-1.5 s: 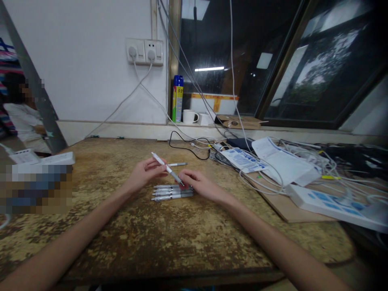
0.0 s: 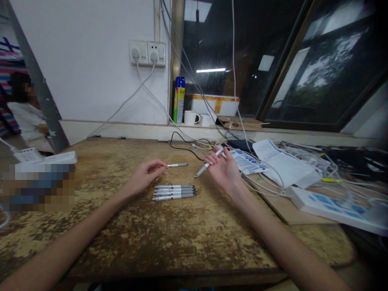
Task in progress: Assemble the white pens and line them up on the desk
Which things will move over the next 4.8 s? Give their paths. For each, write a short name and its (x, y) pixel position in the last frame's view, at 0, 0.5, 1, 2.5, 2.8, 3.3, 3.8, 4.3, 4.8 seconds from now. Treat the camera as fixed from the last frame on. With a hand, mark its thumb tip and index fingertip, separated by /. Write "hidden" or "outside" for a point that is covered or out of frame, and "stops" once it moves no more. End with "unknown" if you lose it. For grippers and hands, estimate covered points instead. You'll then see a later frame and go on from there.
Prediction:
white pen with grey grip: (209, 163) (208, 164) (209, 163) (176, 174) (173, 181) (174, 184) stops
white pen barrel: (172, 166) (172, 166) (172, 166) (172, 166) (172, 166) (172, 166) (170, 165) (173, 164) (181, 165)
grey pen grip section: (182, 165) (182, 165) (182, 165) (182, 165) (182, 165) (182, 165) (183, 164) (185, 168) (191, 166)
left hand: (167, 169)/(168, 170) (168, 170)/(169, 172) (167, 171)/(169, 173) (170, 173)/(168, 173) (166, 181)/(163, 181) (164, 181)/(163, 184) (160, 167)/(161, 167) (171, 165)/(170, 164) (175, 166)/(177, 167)
right hand: (223, 143)/(217, 150) (224, 145)/(220, 153) (224, 145)/(221, 151) (186, 172)/(183, 177) (190, 179)/(188, 182) (188, 181)/(187, 182) (191, 177)/(191, 178) (193, 170)/(195, 177) (193, 165)/(192, 173)

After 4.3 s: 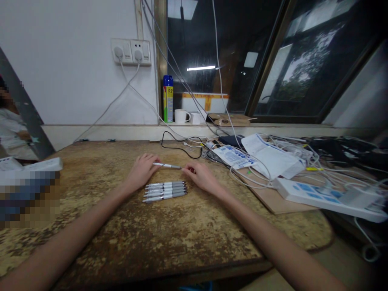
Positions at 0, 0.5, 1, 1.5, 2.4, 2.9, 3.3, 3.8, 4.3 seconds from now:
white pen barrel: (161, 165) (165, 166) (167, 174) (164, 177) (164, 173) (164, 175) (165, 176) (163, 175) (154, 169)
grey pen grip section: (176, 167) (181, 165) (177, 173) (175, 176) (177, 171) (177, 174) (178, 175) (183, 170) (192, 159)
thin black pen refill: hidden hidden hidden hidden hidden hidden hidden (174, 173) (168, 165)
left hand: (162, 166)/(161, 165) (165, 167)/(167, 168) (169, 175)/(168, 177) (165, 175)/(164, 182) (166, 172)/(166, 178) (167, 174)/(168, 179) (168, 175)/(170, 180) (165, 177)/(167, 180) (163, 168)/(168, 167)
right hand: (184, 169)/(186, 176) (182, 165)/(182, 172) (178, 170)/(180, 180) (177, 175)/(177, 183) (175, 173)/(175, 173) (172, 176)/(172, 178) (172, 176)/(172, 176) (177, 174)/(176, 173) (188, 161)/(184, 160)

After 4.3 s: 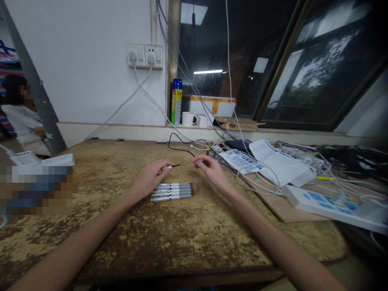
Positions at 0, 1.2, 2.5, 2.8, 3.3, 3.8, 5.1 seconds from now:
grey pen grip section: (200, 161) (200, 162) (197, 167) (198, 169) (197, 167) (199, 166) (198, 161)
thin black pen refill: (176, 166) (187, 158) (185, 159) (187, 162) (187, 159) (183, 161) (179, 164)
left hand: (172, 169)/(176, 167) (166, 168)/(167, 166) (167, 168)/(169, 166) (166, 168)/(168, 166) (164, 165)/(168, 163) (164, 163)/(168, 162) (171, 166)/(174, 165)

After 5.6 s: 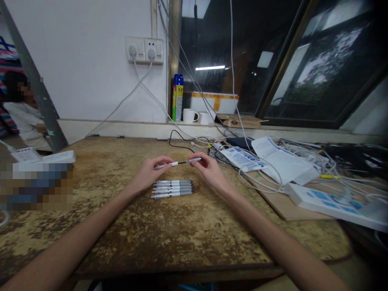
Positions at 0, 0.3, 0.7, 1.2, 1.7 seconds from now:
grey pen grip section: (195, 160) (191, 163) (191, 165) (189, 169) (188, 166)
right hand: (191, 161)/(189, 159) (186, 166)/(184, 164) (186, 165)/(185, 167) (188, 163)/(184, 169) (186, 168)/(185, 165)

